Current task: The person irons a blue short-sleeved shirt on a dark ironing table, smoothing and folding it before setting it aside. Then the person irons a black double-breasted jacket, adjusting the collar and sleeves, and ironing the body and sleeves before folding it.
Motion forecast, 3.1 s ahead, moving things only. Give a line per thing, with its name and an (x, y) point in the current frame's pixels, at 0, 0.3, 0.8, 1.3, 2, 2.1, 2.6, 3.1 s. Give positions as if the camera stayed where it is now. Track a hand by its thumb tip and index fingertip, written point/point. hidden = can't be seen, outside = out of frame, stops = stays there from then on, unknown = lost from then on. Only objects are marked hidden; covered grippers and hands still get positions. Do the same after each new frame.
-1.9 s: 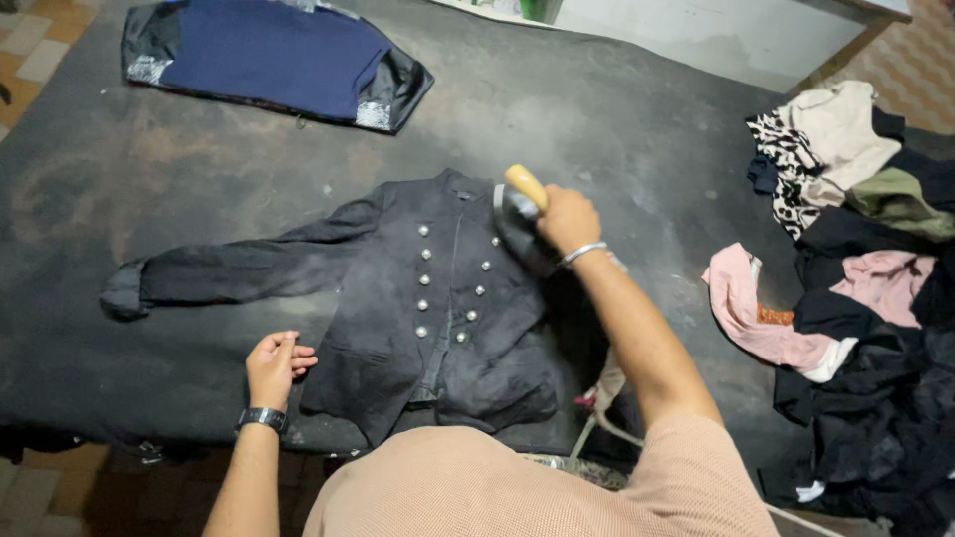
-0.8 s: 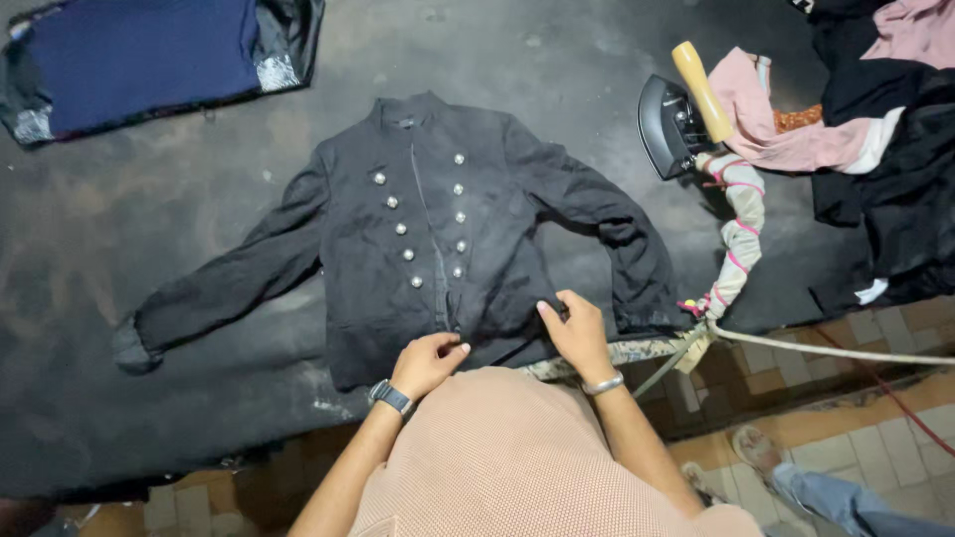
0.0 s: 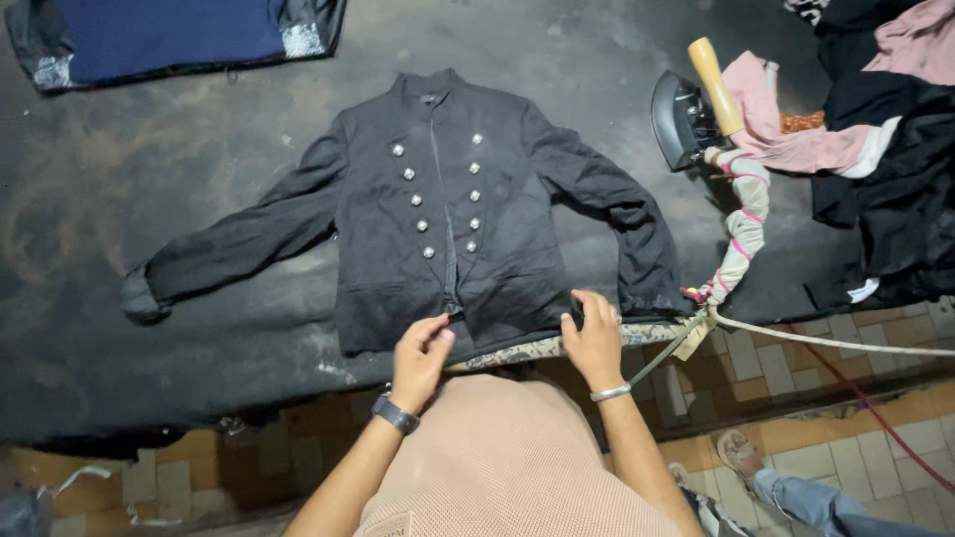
left hand: (444, 331)/(442, 318) (392, 351)/(399, 352) (392, 356)/(397, 357) (364, 333)/(370, 329) (421, 261)/(418, 246) (432, 235)/(434, 212) (427, 255)/(407, 227) (310, 175)/(313, 166)
right hand: (560, 315)/(571, 294) (474, 357)/(473, 338) (444, 333)/(437, 326) (446, 334)/(440, 324) (679, 233)/(688, 221) (657, 201)/(658, 189) (527, 126)/(528, 125) (525, 118)/(533, 121)

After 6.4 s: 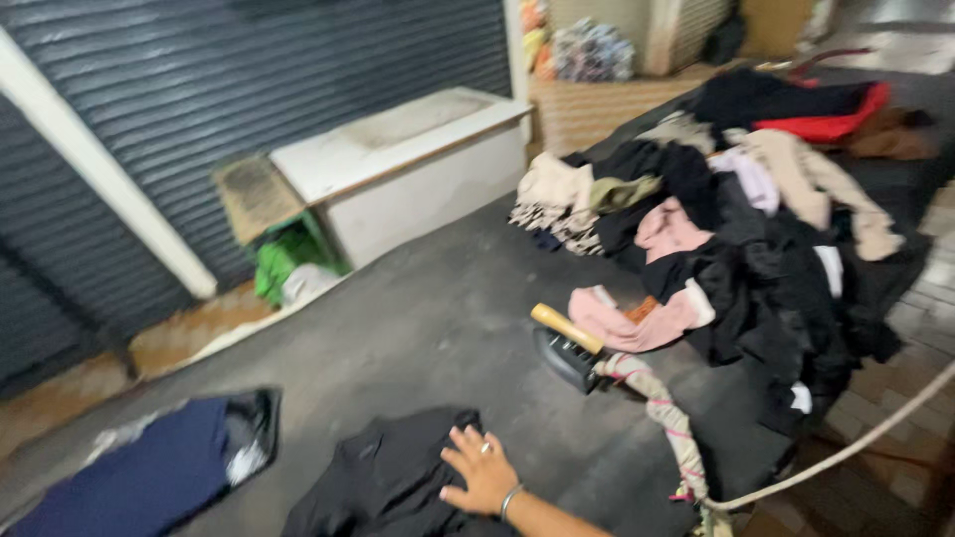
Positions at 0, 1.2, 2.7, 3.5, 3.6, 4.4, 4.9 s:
steam iron with wooden handle: (567, 348) (567, 348) (564, 354) (490, 444) (455, 477) (462, 435) (429, 476)
black double-breasted jacket: (395, 492) outside stops
right hand: (439, 492)/(441, 446) (447, 489)/(451, 431) (552, 361)/(563, 331) (486, 434)/(486, 412) (451, 468)/(455, 441) (461, 426)/(463, 403) (438, 473)/(436, 456)

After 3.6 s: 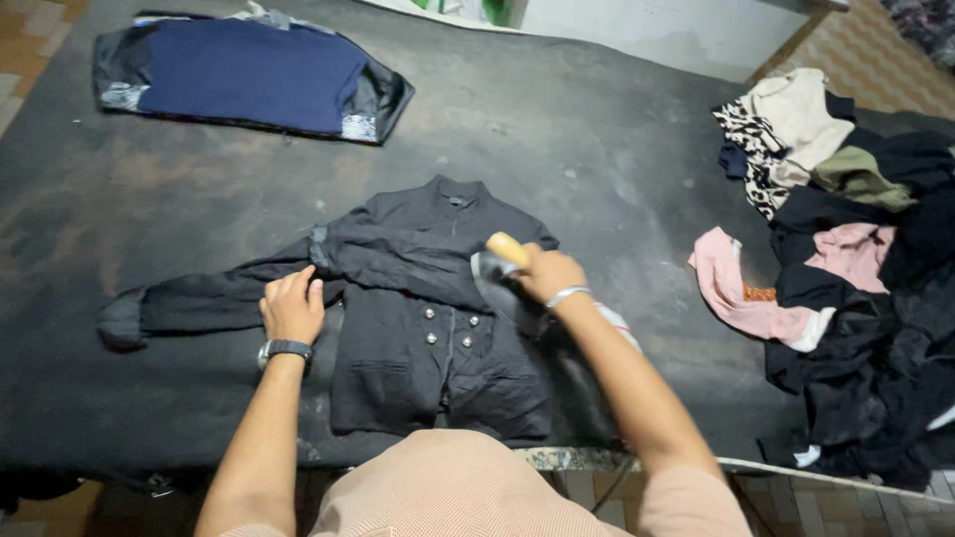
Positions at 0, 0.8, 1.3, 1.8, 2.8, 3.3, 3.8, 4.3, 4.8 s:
steam iron with wooden handle: (509, 277) (534, 254) (489, 261) (331, 248) (599, 261) (597, 268) (597, 266) (604, 264) (419, 255)
left hand: (320, 279)/(313, 265) (316, 282)/(312, 264) (316, 285)/(315, 264) (271, 278)/(249, 263) (318, 268)/(306, 276) (466, 294)/(451, 255) (466, 277)/(455, 241) (341, 276)/(321, 252) (198, 375)/(191, 365)
right hand: (517, 270)/(534, 254) (545, 248)/(561, 233) (506, 265)/(513, 252) (348, 253)/(354, 233) (616, 257)/(626, 247) (612, 260)/(627, 252) (609, 260)/(625, 253) (614, 260)/(632, 259) (436, 258)/(444, 232)

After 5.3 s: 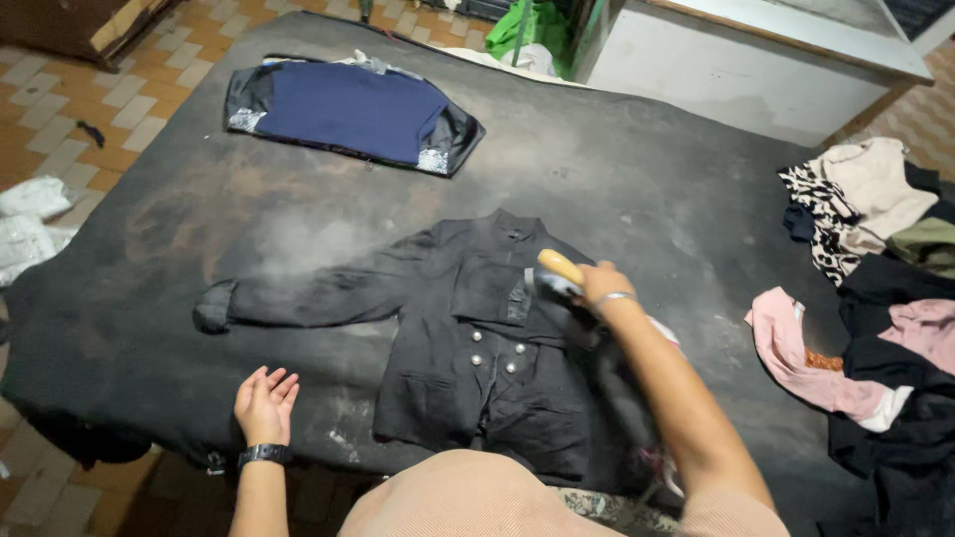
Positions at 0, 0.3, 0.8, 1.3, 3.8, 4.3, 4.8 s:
steam iron with wooden handle: (560, 292) (663, 317) (699, 329) stops
black double-breasted jacket: (492, 337) (492, 337) (491, 336) (486, 337) (520, 312) stops
left hand: (258, 363)/(264, 354) (242, 297)/(271, 294) (439, 282)/(435, 253) (443, 319)/(437, 275) unknown
right hand: (576, 303)/(575, 277) (676, 319)/(695, 303) (602, 302)/(598, 286) (570, 311)/(605, 303) (586, 320)/(597, 329) (586, 321)/(597, 330) (604, 318)/(618, 322)

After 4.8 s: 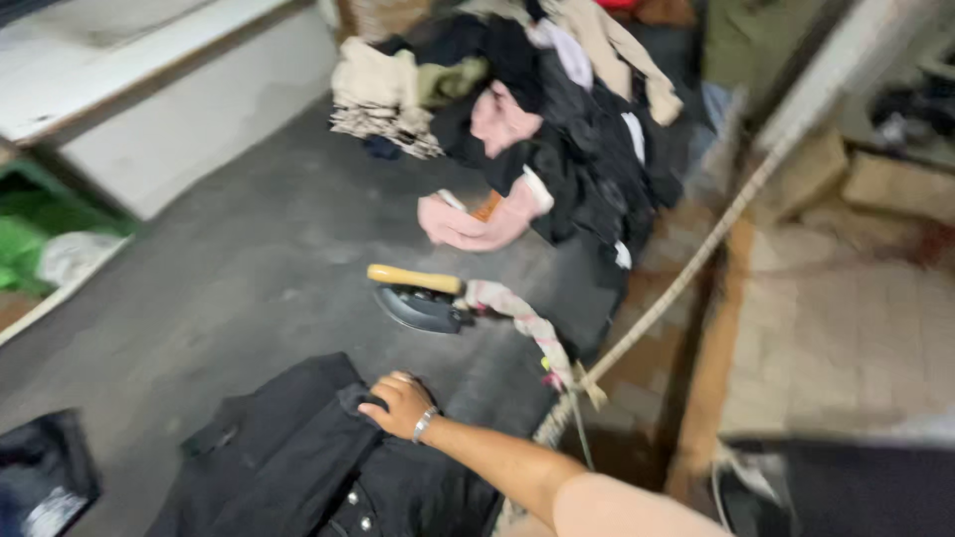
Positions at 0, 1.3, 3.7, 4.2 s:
steam iron with wooden handle: (416, 301) (416, 301) (422, 334) (409, 356)
black double-breasted jacket: (328, 470) (331, 513) stops
left hand: (270, 482)/(253, 470) outside outside outside
right hand: (361, 401)/(373, 384) (349, 406)/(353, 382) (431, 332)/(442, 307) (405, 351)/(402, 321)

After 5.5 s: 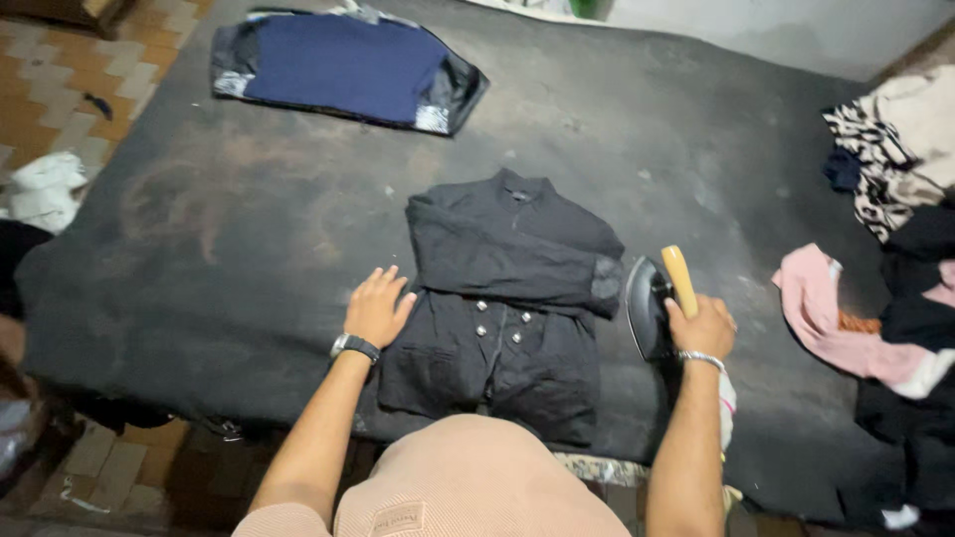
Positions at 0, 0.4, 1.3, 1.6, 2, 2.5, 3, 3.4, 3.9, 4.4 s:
steam iron with wooden handle: (657, 304) (658, 305) (591, 269) (506, 261) (426, 222) (524, 260) (690, 288) (719, 292) (642, 297) (439, 281)
left hand: (414, 295)/(404, 276) (412, 294)/(403, 276) (412, 295)/(400, 268) (408, 300)/(387, 269) (403, 299)/(382, 272) (401, 298)/(381, 273) (400, 293)/(384, 266) (407, 301)/(392, 279) (408, 294)/(397, 278) (360, 278)/(348, 260)
right hand: (668, 300)/(691, 298) (666, 300)/(690, 297) (596, 271)/(615, 269) (516, 269)/(532, 259) (439, 235)/(449, 221) (543, 264)/(550, 246) (716, 288)/(727, 277) (691, 282)/(733, 266) (667, 294)/(670, 272) (452, 277)/(449, 254)

